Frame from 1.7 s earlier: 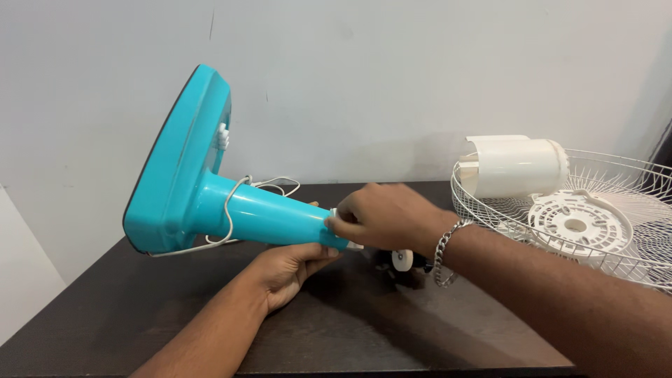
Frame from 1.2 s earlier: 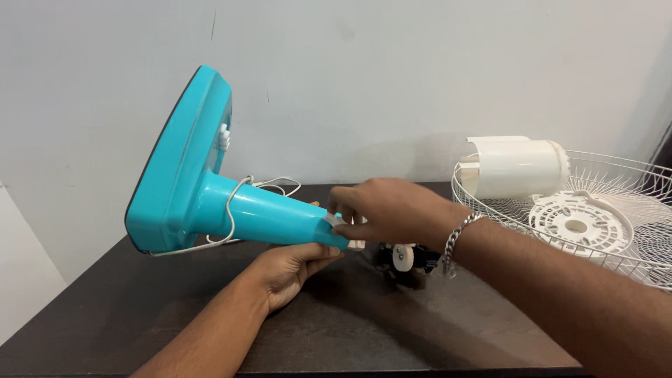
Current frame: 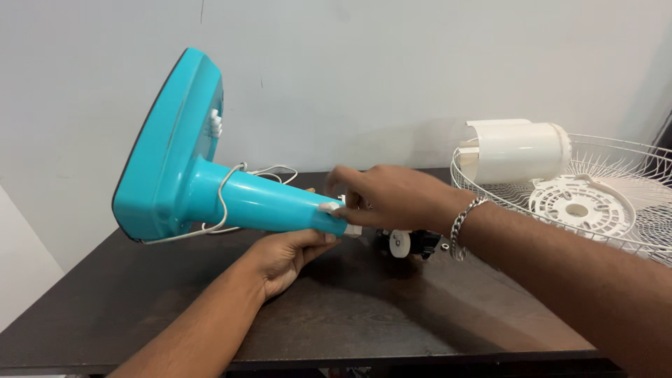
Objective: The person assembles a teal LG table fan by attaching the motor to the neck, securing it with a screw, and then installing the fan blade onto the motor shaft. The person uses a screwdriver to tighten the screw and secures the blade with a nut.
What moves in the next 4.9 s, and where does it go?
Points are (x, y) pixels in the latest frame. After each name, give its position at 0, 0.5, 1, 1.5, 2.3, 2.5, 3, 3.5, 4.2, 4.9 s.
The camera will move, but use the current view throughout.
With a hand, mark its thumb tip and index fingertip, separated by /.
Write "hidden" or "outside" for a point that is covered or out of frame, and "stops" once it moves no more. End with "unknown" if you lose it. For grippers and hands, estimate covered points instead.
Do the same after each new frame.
left hand: (330, 235)/(325, 206) (329, 233)/(333, 219) (330, 235)/(329, 212) (329, 232)/(333, 220) (333, 233)/(328, 214) (327, 234)/(323, 208) (326, 234)/(318, 201) (334, 235)/(333, 218) (330, 237)/(319, 202) (330, 232)/(334, 223)
right hand: (337, 216)/(337, 191) (347, 223)/(324, 207) (329, 215)/(345, 204) (323, 213)/(318, 197) (315, 228)/(326, 182) (333, 224)/(336, 206) (333, 218)/(343, 199) (329, 246)/(316, 197) (332, 218)/(351, 208) (332, 215)/(330, 200)

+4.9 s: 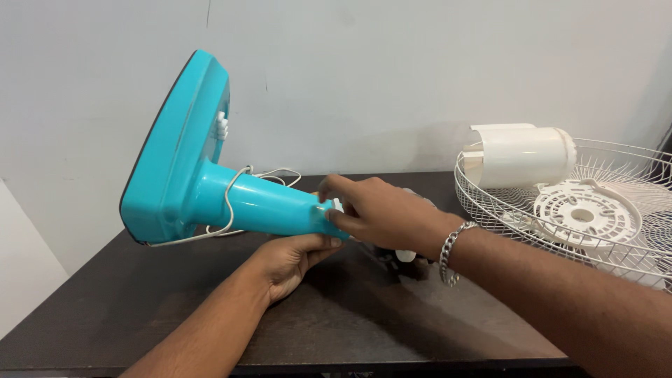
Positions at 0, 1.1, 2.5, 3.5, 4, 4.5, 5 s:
teal fan base with neck: (203, 188) (203, 190) (203, 188) (195, 192) (194, 200) (201, 192) (180, 202)
white wing knob: (337, 206) (338, 208) (339, 214) (330, 208) (318, 198) (294, 188) (297, 210)
metal fan motor: (404, 255) (404, 255) (404, 255) (408, 233) (404, 217) (391, 210) (388, 222)
left hand: (334, 237)/(337, 227) (332, 239)/(324, 205) (335, 239)/(329, 213) (327, 233)/(316, 197) (317, 218)/(319, 212) (307, 188)/(311, 198) (311, 211)/(303, 203)
right hand: (336, 220)/(334, 205) (331, 222)/(331, 194) (336, 227)/(343, 210) (394, 228)/(419, 204) (380, 231)/(416, 179) (368, 246)/(401, 179) (368, 238)/(392, 195)

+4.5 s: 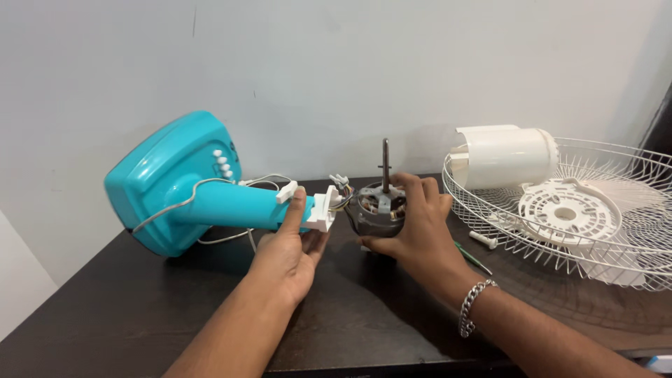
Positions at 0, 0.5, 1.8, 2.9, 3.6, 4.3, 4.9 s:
teal fan base with neck: (194, 197) (173, 208) (163, 217) (131, 209) (136, 222) (146, 195) (148, 200)
white wing knob: (287, 192) (290, 213) (292, 236) (282, 261) hidden hidden hidden
metal fan motor: (381, 212) (379, 225) (383, 224) (362, 238) (374, 238) stops
small metal nut: (440, 254) (440, 254) (440, 254) (440, 254) (440, 254) (412, 224) (389, 200)
left hand: (299, 191)/(305, 202) (304, 215)/(297, 207) (268, 197)/(295, 222) (276, 216)/(286, 235) (293, 200)/(289, 192) (284, 210)/(291, 189) (287, 211)/(291, 188)
right hand: (361, 248)/(392, 182) (360, 241)/(384, 197) (363, 258)/(388, 209) (358, 268)/(358, 241) (358, 319)/(348, 244) (442, 257)/(432, 254) (392, 203)/(395, 206)

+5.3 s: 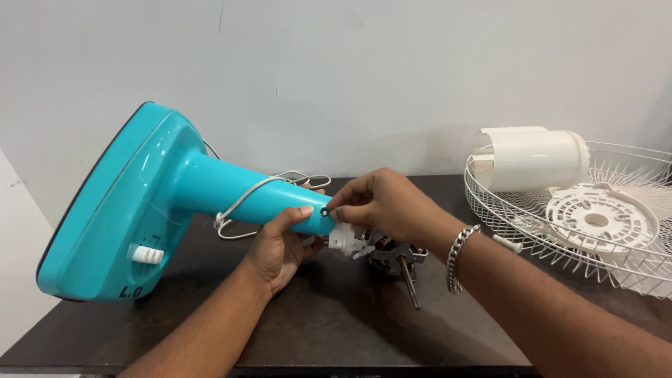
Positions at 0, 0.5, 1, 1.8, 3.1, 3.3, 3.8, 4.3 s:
right hand: (336, 214)/(329, 210) (330, 214)/(325, 209) (332, 213)/(326, 211) (335, 221)/(328, 210) (329, 226)/(337, 211) (329, 218)/(345, 218) (328, 220)/(346, 221) (325, 220)/(342, 217)

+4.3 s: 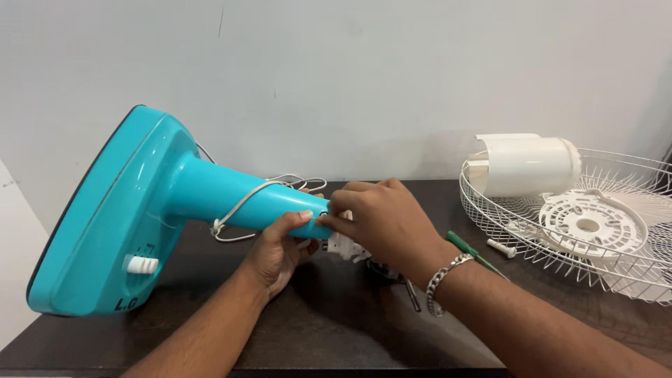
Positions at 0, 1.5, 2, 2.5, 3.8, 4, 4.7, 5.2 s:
teal fan base with neck: (163, 198) (164, 199) (161, 199) (163, 199) (160, 208) (164, 220) (157, 222) (168, 220)
metal fan motor: (384, 271) (384, 271) (384, 271) (384, 271) (393, 235) (390, 234) (403, 235) (397, 235)
green-handled screwdriver: (476, 255) (476, 255) (476, 255) hidden (413, 251) (405, 244) hidden hidden
left hand: (305, 216)/(313, 197) (306, 215)/(313, 205) (305, 215)/(312, 208) (303, 214)/(311, 207) (306, 201)/(305, 210) (304, 201)/(310, 217) (289, 210)/(311, 216) (309, 207)/(305, 227)
right hand: (322, 223)/(339, 220) (334, 228)/(323, 205) (321, 217)/(340, 217) (437, 226)/(447, 217) (393, 287)/(368, 253) (397, 272)/(372, 246) (425, 158)/(398, 172) (412, 158)/(397, 176)

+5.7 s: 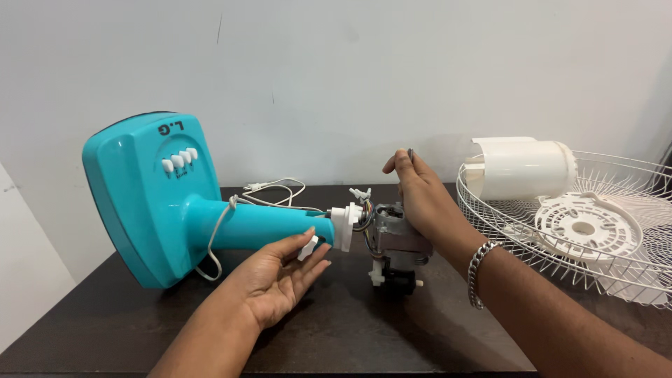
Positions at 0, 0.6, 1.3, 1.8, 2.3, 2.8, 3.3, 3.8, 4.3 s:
teal fan base with neck: (191, 215) (190, 219) (201, 213) (219, 209) (219, 206) (218, 208) (209, 213) (217, 209) (217, 210)
white wing knob: (308, 248) (307, 245) (304, 212) (310, 221) (314, 214) stops
metal fan motor: (399, 242) (396, 244) (386, 251) (393, 256) (392, 265) stops
green-handled screwdriver: hidden hidden (390, 199) (420, 189) (368, 186) (346, 198) (342, 198) (339, 191) (335, 193)
left hand: (308, 233)/(311, 240) (325, 244)/(320, 238) (315, 220)/(313, 223) (320, 231)/(318, 228) (318, 234)/(322, 231) stops
right hand: (402, 152)/(386, 178) (393, 156)/(379, 180) (380, 185)/(375, 199) (386, 193)/(423, 188) (359, 181)/(358, 184) (336, 197)/(343, 195) (328, 197)/(340, 194) (326, 189)/(339, 185) (338, 174)/(321, 145)

